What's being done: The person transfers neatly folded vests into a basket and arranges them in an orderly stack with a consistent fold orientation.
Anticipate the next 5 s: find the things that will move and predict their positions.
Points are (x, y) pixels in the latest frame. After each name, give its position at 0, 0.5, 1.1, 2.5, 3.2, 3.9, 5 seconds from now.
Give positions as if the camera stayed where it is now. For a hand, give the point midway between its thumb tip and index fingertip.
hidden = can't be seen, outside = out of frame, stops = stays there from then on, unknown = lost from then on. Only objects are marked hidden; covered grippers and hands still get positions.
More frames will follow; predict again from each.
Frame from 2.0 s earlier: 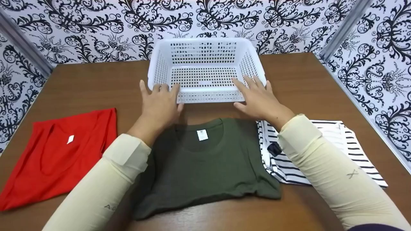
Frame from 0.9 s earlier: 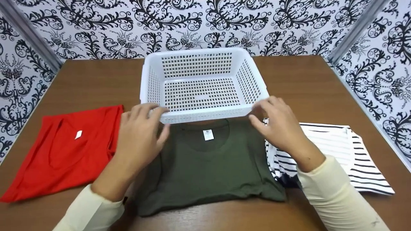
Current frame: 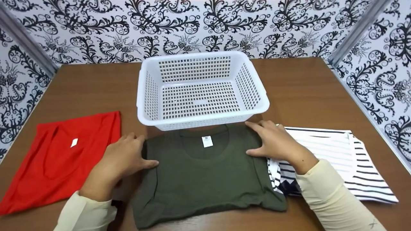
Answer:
folded olive green shirt: (208, 173) (208, 174) (207, 174) (202, 177) (202, 179) (202, 183) (203, 165)
left hand: (152, 153) (154, 160) (155, 157) (166, 159) (162, 164) (162, 166) (150, 149)
right hand: (248, 138) (252, 141) (247, 142) (236, 166) (242, 166) (243, 164) (259, 138)

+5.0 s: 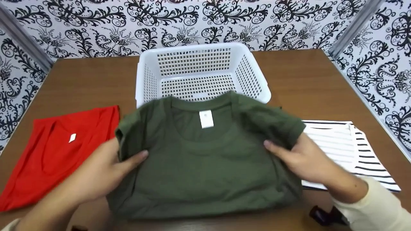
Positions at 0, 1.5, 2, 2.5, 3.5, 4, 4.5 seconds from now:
folded olive green shirt: (205, 157) (205, 81) (204, 87) (205, 96) (202, 100) stops
left hand: (151, 142) (155, 64) (156, 72) (154, 81) (161, 79) (167, 81) (165, 70)
right hand: (262, 130) (245, 50) (241, 61) (245, 69) (240, 69) (232, 76) (234, 65)

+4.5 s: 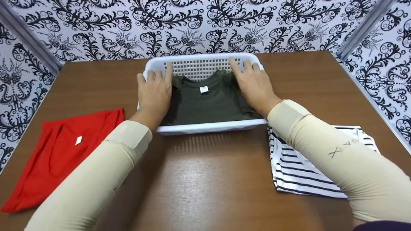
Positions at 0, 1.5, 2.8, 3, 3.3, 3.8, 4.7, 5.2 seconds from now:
white plastic basket: (205, 95) (205, 95) (205, 95) (205, 95) (205, 95) (205, 104) (207, 111) (207, 111)
folded olive green shirt: (205, 103) (206, 102) (208, 103) (208, 103) (208, 103) (207, 111) (207, 118) (207, 118)
black and white striped vest: (311, 164) (311, 164) (311, 164) (311, 164) (311, 164) (311, 164) (311, 164) (330, 163)
left hand: (169, 74) (163, 88) (188, 115) (188, 115) unknown
right hand: (238, 69) (244, 83) (237, 113) (237, 113) (236, 113) (236, 121) (279, 111) (290, 163)

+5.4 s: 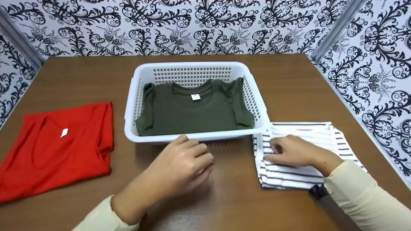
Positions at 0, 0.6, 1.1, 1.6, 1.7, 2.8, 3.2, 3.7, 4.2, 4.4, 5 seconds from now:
black and white striped vest: (304, 155) (287, 183) (252, 189) (225, 188) (223, 187) (226, 184) stops
left hand: (211, 165) (207, 170) (198, 171) (185, 167) (184, 165) (177, 168) (178, 167) (179, 165) (179, 168) (182, 165) (183, 168)
right hand: (272, 158) (258, 190) (224, 200) (199, 205) (199, 206) (250, 164) (262, 151) (257, 151) (256, 154) (256, 159) (260, 164)

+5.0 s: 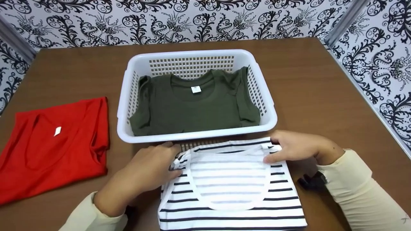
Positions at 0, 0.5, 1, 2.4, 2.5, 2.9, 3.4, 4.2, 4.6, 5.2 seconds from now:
black and white striped vest: (230, 186) (230, 190) (230, 191) (225, 192) (224, 190) (215, 174) (205, 125) (199, 96) (199, 100) (198, 103)
left hand: (182, 167) (186, 178) (184, 178) (173, 191) (175, 186) (164, 169) (144, 97) (149, 68) (155, 73) (172, 86)
right hand: (266, 163) (260, 169) (258, 171) (265, 179) (263, 177) (258, 156) (259, 97) (228, 74) (227, 71) (222, 81)

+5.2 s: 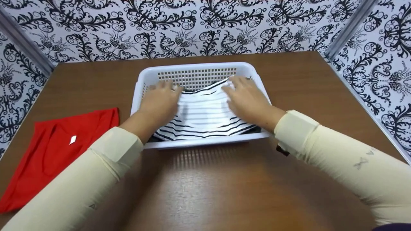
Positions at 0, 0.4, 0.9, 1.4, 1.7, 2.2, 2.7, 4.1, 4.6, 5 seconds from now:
left hand: (180, 98) (188, 119) unknown
right hand: (227, 93) (222, 115) (222, 117) unknown

